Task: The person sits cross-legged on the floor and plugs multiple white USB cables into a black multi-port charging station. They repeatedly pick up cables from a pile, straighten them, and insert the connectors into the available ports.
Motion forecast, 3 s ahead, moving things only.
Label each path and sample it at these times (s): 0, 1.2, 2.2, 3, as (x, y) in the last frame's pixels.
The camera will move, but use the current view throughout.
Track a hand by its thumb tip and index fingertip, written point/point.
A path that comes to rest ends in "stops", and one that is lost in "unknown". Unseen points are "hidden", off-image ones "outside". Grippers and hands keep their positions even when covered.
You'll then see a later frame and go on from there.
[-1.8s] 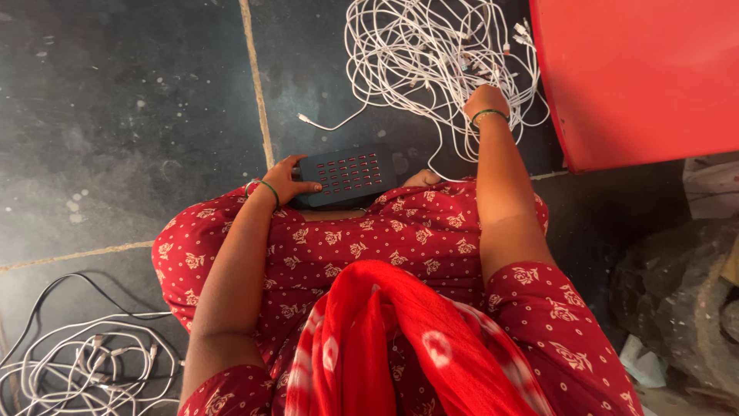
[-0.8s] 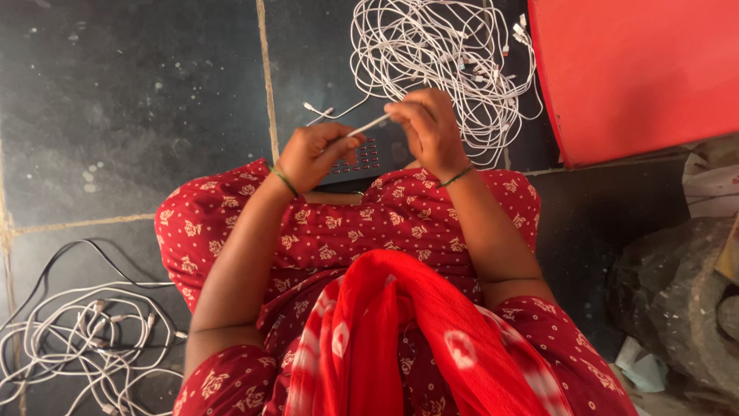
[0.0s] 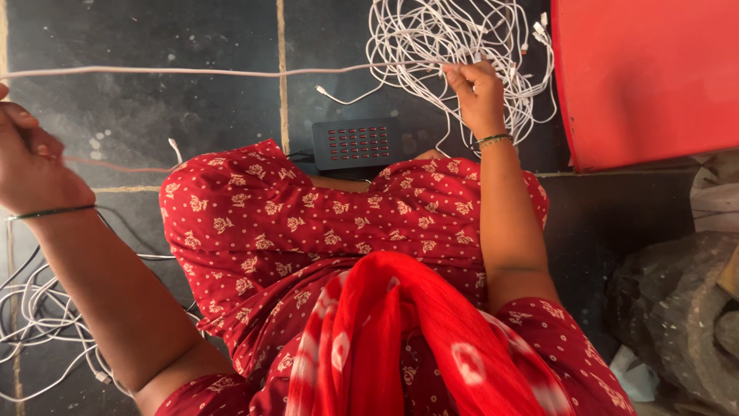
white USB cable: (196, 72) (158, 157) (142, 153) (153, 149)
left hand: (13, 116)/(35, 124) (313, 130)/(309, 117) (327, 136)/(321, 118) (329, 143)/(320, 120)
right hand: (448, 74)/(447, 67) (343, 122)/(334, 119) (339, 119)/(348, 118) (341, 117)/(352, 120)

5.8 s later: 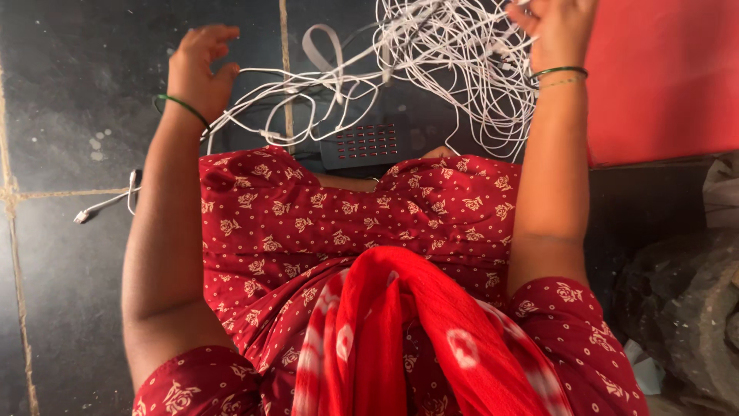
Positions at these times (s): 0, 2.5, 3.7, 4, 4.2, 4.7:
loose bunch of white cables: hidden (415, 43) (476, 46) (464, 48) (464, 48) (439, 40)
black power cord: hidden (303, 60) (272, 75) (271, 70) (248, 62) (137, 78)
left hand: (237, 70)/(236, 31) (298, 97)/(290, 81) (256, 105)/(247, 75) (268, 88)/(272, 80) (245, 80)/(254, 79) (112, 100)/(130, 102)

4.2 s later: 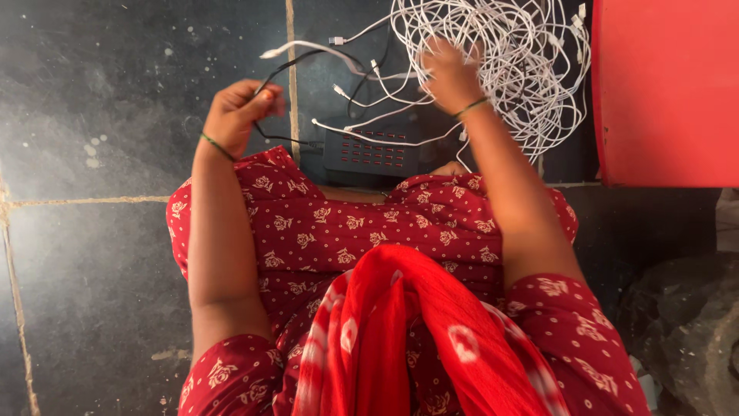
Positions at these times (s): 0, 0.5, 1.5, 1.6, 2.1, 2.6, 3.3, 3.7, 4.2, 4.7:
loose bunch of white cables: (485, 64) (455, 55) (481, 54) hidden hidden hidden hidden hidden hidden hidden
black power cord: (271, 79) (164, 92) (238, 131) (273, 139) (291, 119) (267, 99) (194, 100) (194, 100) (234, 89) (198, 92)
left hand: (266, 94)/(275, 93) (137, 111)/(155, 113) (178, 195)/(182, 183) (190, 221)/(194, 209) (292, 115)/(282, 102) (249, 108)/(250, 107) (116, 170)/(104, 168) (286, 101)/(292, 74) (313, 64)/(312, 63) (249, 36)/(252, 36)
right hand: (427, 88)/(430, 45) (449, 81)/(454, 72) (453, 55)/(454, 48) (412, 82)/(409, 74) (432, 89)/(438, 84) (444, 96)/(455, 93) (464, 91)/(478, 71) (418, 100)/(400, 79) (485, 84)/(491, 79) (487, 91)/(492, 65)

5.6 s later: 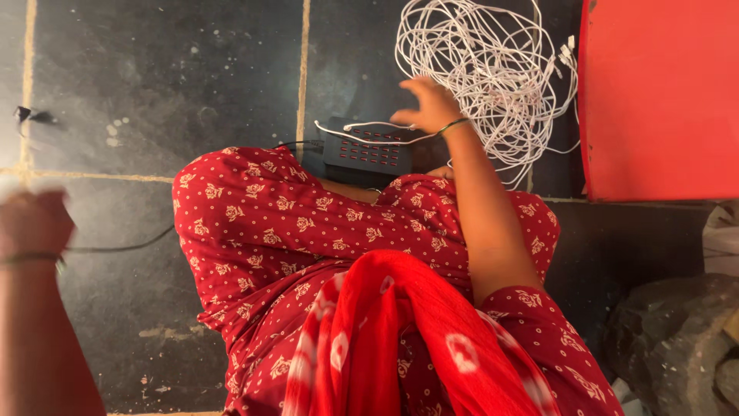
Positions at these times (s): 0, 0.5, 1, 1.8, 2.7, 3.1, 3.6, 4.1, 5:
white USB cable: (381, 124) (389, 119) (396, 115) (328, 92) (244, 129) (177, 166) (181, 269) (165, 292) (165, 292)
black power cord: (104, 248) (149, 330) (155, 330) stops
white USB cable: (406, 142) (406, 142) (406, 142) (406, 142) (406, 142) (406, 142) (349, 142) (370, 147) (344, 142)
left hand: (39, 180)/(48, 174) (176, 306)/(176, 307) (243, 170)/(246, 154) (264, 133)/(250, 104) (284, 170)/(276, 127) (54, 245)/(39, 236) (98, 319)/(96, 352) (188, 167)/(183, 158) (139, 202)/(167, 202)
right hand: (397, 120)/(405, 81) (366, 181)/(358, 119) (438, 110)/(449, 111) (454, 69)/(448, 57) (331, 198)/(310, 182) (362, 131)/(361, 125) (353, 137)/(357, 132) (388, 153)/(388, 148) (556, 43)/(554, 38)

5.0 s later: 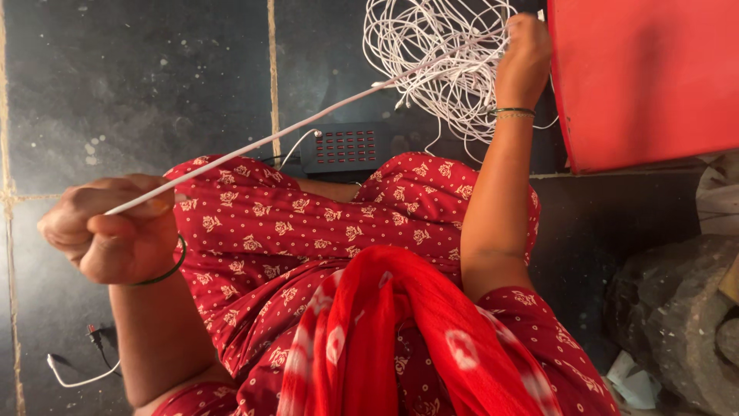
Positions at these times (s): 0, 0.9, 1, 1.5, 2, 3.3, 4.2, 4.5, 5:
white USB cable: (277, 134) (273, 144) (179, 134) (130, 96) (168, 116) (176, 106) (211, 234) (209, 237) (143, 181)
left hand: (97, 216)/(130, 214) (249, 158)/(262, 178) (137, 163)/(168, 187) (103, 137)/(99, 152) (154, 140)/(160, 159) (155, 140)/(162, 158) (197, 348)/(206, 354) (176, 301)/(174, 301) (126, 196)/(132, 206)
right hand: (524, 28)/(521, 23) (361, 107)/(357, 95) (382, 84)/(383, 80) (346, 115)/(346, 108) (341, 128)/(340, 123) (336, 122)/(353, 127) (339, 133)/(347, 131) (334, 135)/(338, 122) (337, 129)/(339, 127)

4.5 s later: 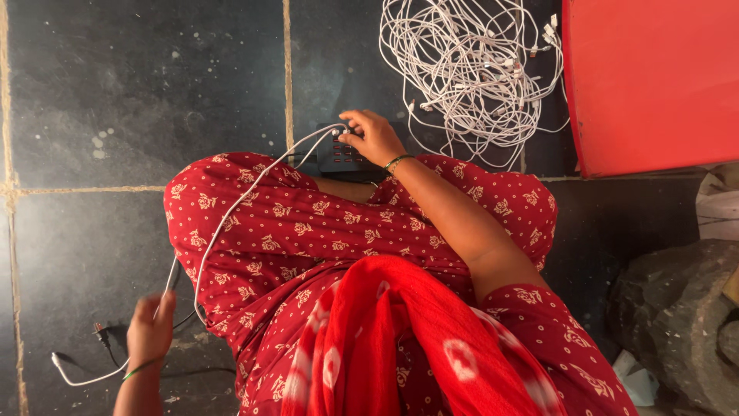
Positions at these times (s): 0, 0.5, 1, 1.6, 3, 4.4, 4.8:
white USB cable: (214, 239) (149, 182) (267, 146) (273, 143) stops
white USB cable: hidden hidden hidden (487, 40) (225, 141) (231, 175) (381, 141)
left hand: (180, 301)/(178, 301) (132, 196)/(137, 205) (191, 248)/(190, 242) (182, 174)/(175, 159) outside (4, 229)/(27, 213) (343, 174)/(366, 168)
right hand: (341, 136)/(345, 123) (344, 130)/(346, 128) (351, 129)/(349, 122) (485, 40)/(486, 41) (509, 50)/(504, 44) (509, 41)/(507, 28) (407, 98)/(395, 86)

